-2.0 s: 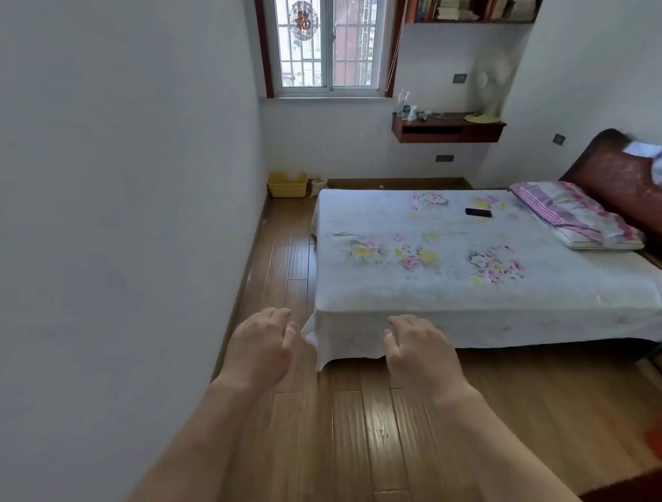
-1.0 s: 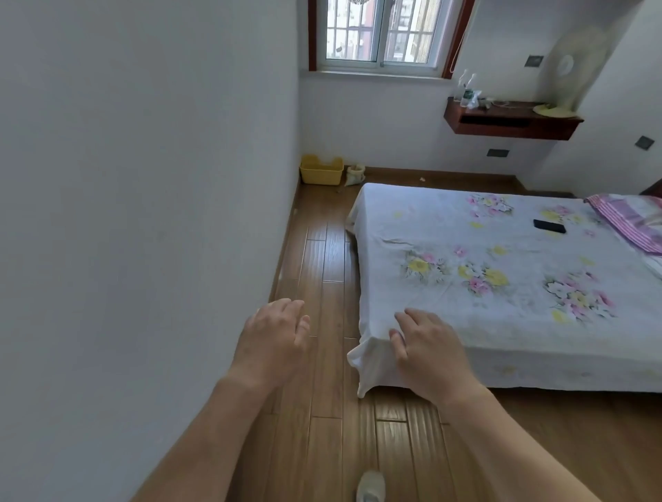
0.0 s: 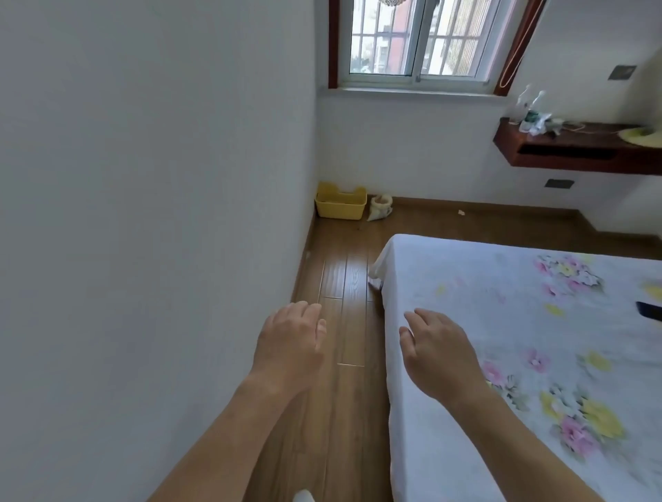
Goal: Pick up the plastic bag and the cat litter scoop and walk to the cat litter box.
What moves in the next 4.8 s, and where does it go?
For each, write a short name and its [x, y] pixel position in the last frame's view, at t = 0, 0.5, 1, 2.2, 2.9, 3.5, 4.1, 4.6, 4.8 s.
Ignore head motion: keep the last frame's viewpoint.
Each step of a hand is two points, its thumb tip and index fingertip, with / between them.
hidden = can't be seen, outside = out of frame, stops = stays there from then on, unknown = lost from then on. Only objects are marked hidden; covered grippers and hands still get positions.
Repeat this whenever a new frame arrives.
left hand: [319, 319]/[320, 316] [348, 208]/[348, 212] [363, 147]/[360, 154] [424, 94]/[424, 97] [486, 100]/[489, 104] [552, 103]/[555, 106] [580, 103]/[579, 105] [581, 103]/[577, 104] [574, 103]/[567, 104]
right hand: [408, 330]/[410, 334] [406, 222]/[409, 233] [407, 157]/[410, 165] [449, 107]/[451, 113] [499, 107]/[501, 116] [576, 112]/[579, 122] [616, 106]/[621, 112] [620, 106]/[620, 110] [612, 106]/[610, 108]

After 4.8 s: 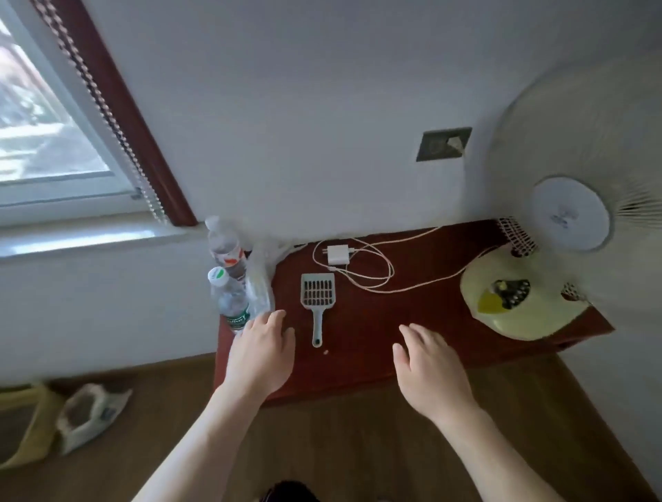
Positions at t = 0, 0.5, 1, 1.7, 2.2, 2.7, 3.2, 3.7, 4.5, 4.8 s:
translucent plastic bag with yellow smiley face: [260, 283] [260, 283] [260, 283] [265, 285] [278, 279] [282, 242] [174, 267] outside outside outside
pale blue slotted litter scoop: [318, 298] [318, 298] [318, 298] [318, 299] [333, 282] [356, 251] [267, 248] outside outside outside
left hand: [289, 328]/[283, 313] [261, 327]/[253, 315] [286, 332]/[273, 325] [279, 340]/[280, 324] [293, 330]/[297, 307] [325, 318]/[332, 289] [227, 358]/[229, 315] outside outside outside
right hand: [397, 341]/[401, 320] [324, 326]/[326, 313] [315, 321]/[322, 323] [314, 326]/[324, 331] [333, 314]/[344, 319] [362, 292]/[373, 298] [288, 300]/[301, 301] outside/[23, 420] outside outside

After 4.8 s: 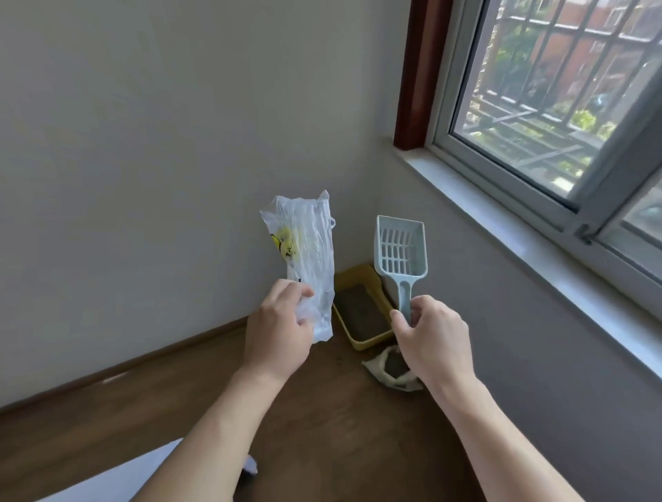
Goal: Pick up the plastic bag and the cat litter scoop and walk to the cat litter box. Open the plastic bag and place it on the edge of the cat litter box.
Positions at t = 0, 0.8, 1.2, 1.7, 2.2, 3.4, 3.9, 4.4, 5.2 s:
translucent plastic bag with yellow smiley face: [306, 259] [296, 179] [306, 188] [329, 227] [341, 263] [351, 289] [342, 288] [335, 285] [324, 300]
pale blue slotted litter scoop: [401, 260] [353, 199] [360, 215] [363, 257] [367, 289] [369, 320] stops
left hand: [294, 322]/[309, 299] [280, 210]/[290, 198] [297, 215]/[308, 205] [316, 258]/[326, 252] [331, 291]/[337, 285] [336, 311]/[344, 305] [332, 309]/[335, 303] [323, 308]/[326, 301] [318, 282]/[320, 274]
right hand: [394, 307]/[404, 315] [333, 220]/[340, 228] [341, 228]/[346, 234] [348, 266]/[352, 269] [352, 297]/[354, 301] [362, 320]/[367, 325] [348, 291]/[351, 293] [337, 288]/[336, 290] [326, 301]/[325, 302]

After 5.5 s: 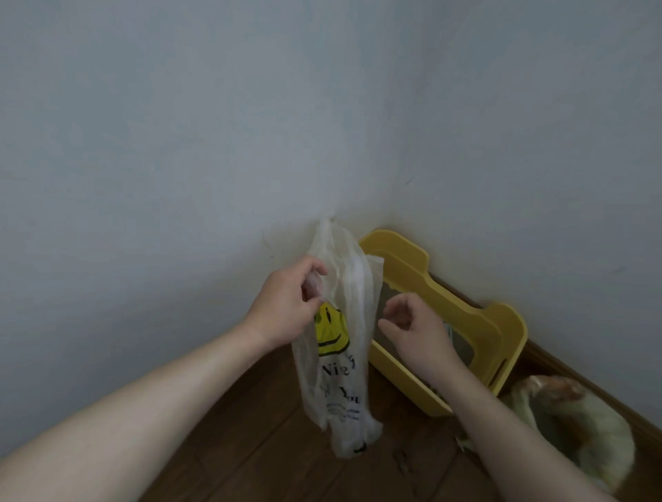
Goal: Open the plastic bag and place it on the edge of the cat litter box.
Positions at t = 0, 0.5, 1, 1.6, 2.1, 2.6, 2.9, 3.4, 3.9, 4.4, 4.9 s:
translucent plastic bag with yellow smiley face: [337, 336] [304, 349] [320, 363] [318, 421] [317, 362] [320, 373] [317, 382] [314, 382] [308, 396] [310, 399] [311, 403]
left hand: [320, 296]/[327, 278] [310, 316]/[319, 299] [314, 333]/[313, 331] [290, 391]/[288, 381] [276, 344]/[274, 349] [308, 353]/[305, 336] [300, 384]/[304, 340] [302, 415]/[312, 349] [284, 431]/[290, 360] [284, 427]/[294, 365] [290, 408]/[287, 403]
right hand: [378, 317]/[384, 305] [330, 302]/[306, 250] [341, 328]/[347, 327] [354, 363]/[363, 366] [359, 328]/[361, 335] [331, 347]/[347, 358] [330, 394]/[310, 353] [326, 414]/[313, 337] [334, 429]/[326, 355] [331, 433]/[329, 367] [327, 407]/[326, 396]

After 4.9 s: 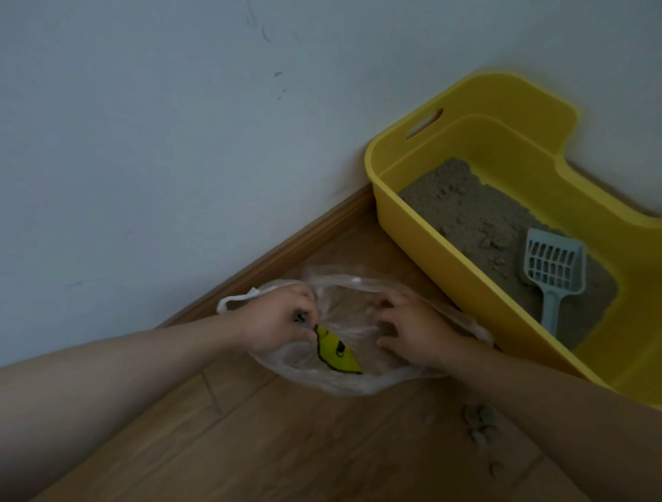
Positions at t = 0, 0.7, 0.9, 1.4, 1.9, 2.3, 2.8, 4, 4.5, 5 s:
translucent plastic bag with yellow smiley face: [350, 333] [349, 337] [349, 338] [344, 335] [340, 338] [344, 344] [349, 342] [370, 348] [366, 354] [365, 346]
left hand: [320, 337]/[314, 331] [316, 342]/[322, 314] [323, 347]/[350, 306] [313, 360]/[324, 277] [304, 367]/[318, 302] [303, 378]/[302, 298] [313, 374]/[313, 302] [351, 327]/[351, 278] [342, 304]/[348, 283] [339, 292]/[354, 266]
right hand: [372, 340]/[371, 325] [372, 339]/[365, 306] [352, 346]/[342, 295] [376, 366]/[365, 293] [368, 344]/[364, 343] [393, 342]/[406, 354] [373, 363]/[361, 302] [394, 368]/[395, 294] [397, 356]/[405, 282] [393, 356]/[406, 265]

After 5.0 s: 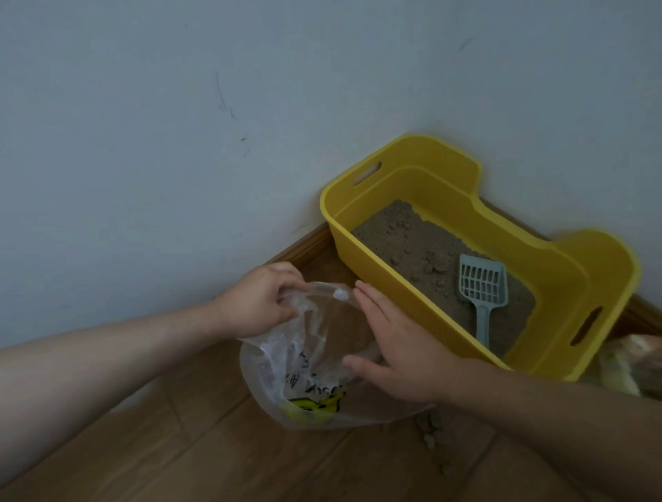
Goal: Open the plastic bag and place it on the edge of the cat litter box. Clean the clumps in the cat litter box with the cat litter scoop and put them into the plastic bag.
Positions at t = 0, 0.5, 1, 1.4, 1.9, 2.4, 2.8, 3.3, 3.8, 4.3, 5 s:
translucent plastic bag with yellow smiley face: [323, 357] [343, 347] [349, 345] [353, 345] [360, 344] [355, 347] [359, 347] stops
pale blue slotted litter scoop: [483, 290] [483, 290] [483, 290] [488, 288] [483, 272] [479, 260] [461, 275] [445, 302] [448, 299] [478, 299] [478, 299]
left hand: [299, 310]/[312, 287] [319, 301]/[339, 268] [329, 299]/[350, 265] [332, 301]/[350, 268] [342, 294]/[364, 260] [338, 297]/[356, 265] [341, 299]/[360, 269] [337, 300]/[355, 270] [337, 299]/[356, 268] stops
right hand: [340, 357]/[350, 281] [435, 277]/[450, 237] [454, 315]/[462, 278] [447, 328]/[453, 303] [466, 310]/[459, 295] [478, 317]/[473, 300] [479, 331]/[479, 314] [487, 328]/[472, 326] [501, 326]/[475, 321] [524, 321]/[513, 321] [532, 309]/[516, 315]

